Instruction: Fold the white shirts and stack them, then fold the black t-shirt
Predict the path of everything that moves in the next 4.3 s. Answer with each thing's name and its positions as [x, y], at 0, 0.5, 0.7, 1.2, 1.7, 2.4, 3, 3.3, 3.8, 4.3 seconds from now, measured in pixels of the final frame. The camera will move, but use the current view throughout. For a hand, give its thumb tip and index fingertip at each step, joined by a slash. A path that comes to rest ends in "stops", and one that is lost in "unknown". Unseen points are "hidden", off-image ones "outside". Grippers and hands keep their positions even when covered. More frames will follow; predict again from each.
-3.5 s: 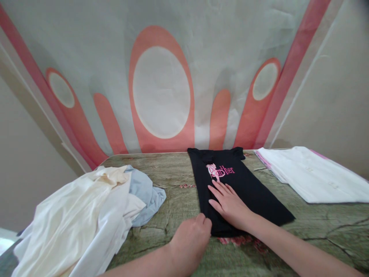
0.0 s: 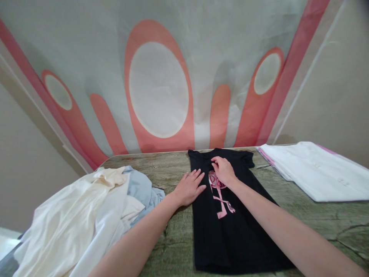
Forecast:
black Pink Panther t-shirt: [231, 202] [231, 201] [230, 201] [231, 201] [230, 202] [230, 201] [230, 189] stops
left hand: [206, 187]/[205, 174] [205, 186]/[206, 175] [205, 186]/[206, 175] [203, 188]/[205, 187] [200, 185]/[201, 186] [204, 199]/[206, 194] [201, 187]/[207, 179] [202, 187]/[204, 185] [201, 187]/[201, 187] [198, 185]/[199, 187]
right hand: [214, 164]/[212, 162] [212, 166]/[213, 168] [208, 173]/[211, 178] [208, 179]/[209, 185] [210, 179]/[211, 183] [210, 180]/[211, 184] [210, 168]/[210, 171] [213, 172]/[212, 171] [213, 183]/[213, 184] [212, 184]/[213, 181]

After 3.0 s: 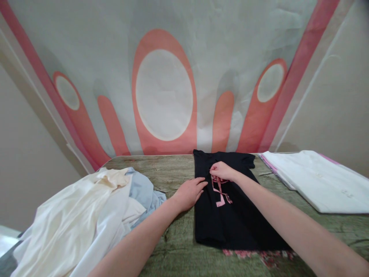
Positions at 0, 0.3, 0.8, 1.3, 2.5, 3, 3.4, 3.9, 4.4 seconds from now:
left hand: [203, 191]/[209, 184] [204, 192]/[206, 190] [203, 192]/[203, 192] [200, 190]/[201, 192] [207, 215]/[204, 212] [216, 245]/[212, 236] [216, 216]/[210, 215] [196, 187]/[195, 189] [209, 192]/[208, 186]
right hand: [212, 173]/[212, 176] [215, 177]/[215, 176] [215, 188]/[215, 190] [214, 189]/[215, 187] [212, 204]/[213, 185] [213, 204]/[212, 179] [212, 204]/[209, 187] [212, 204]/[209, 188] [214, 202]/[210, 189]

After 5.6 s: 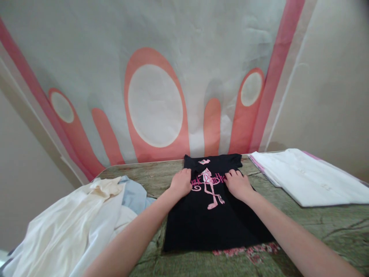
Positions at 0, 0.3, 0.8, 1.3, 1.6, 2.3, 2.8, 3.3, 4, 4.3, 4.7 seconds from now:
left hand: [190, 183]/[191, 174] [184, 164]/[183, 163] [177, 182]/[166, 171] [174, 181]/[172, 174] [172, 183]/[172, 176] [173, 184]/[172, 178] [175, 191]/[174, 180] [168, 192]/[172, 184] [173, 194]/[173, 184] [173, 195]/[173, 185] [171, 196]/[171, 186]
right hand: [225, 179]/[227, 177] [226, 180]/[227, 178] [239, 173]/[240, 174] [242, 171]/[245, 176] [235, 169]/[239, 173] [238, 170]/[241, 170] [246, 180]/[246, 182] [247, 183]/[247, 182] [245, 189]/[251, 191] [249, 187]/[249, 187] [251, 190]/[256, 187]

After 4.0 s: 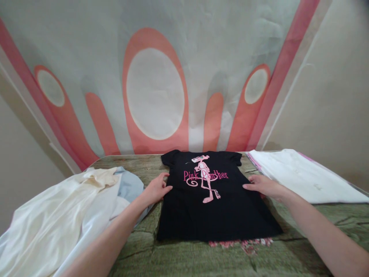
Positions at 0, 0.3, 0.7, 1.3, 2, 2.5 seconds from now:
left hand: [171, 187]/[171, 177] [171, 187]/[171, 178] [168, 189]/[169, 178] [169, 204]/[174, 180] [197, 214]/[200, 196] [199, 216]/[199, 191]

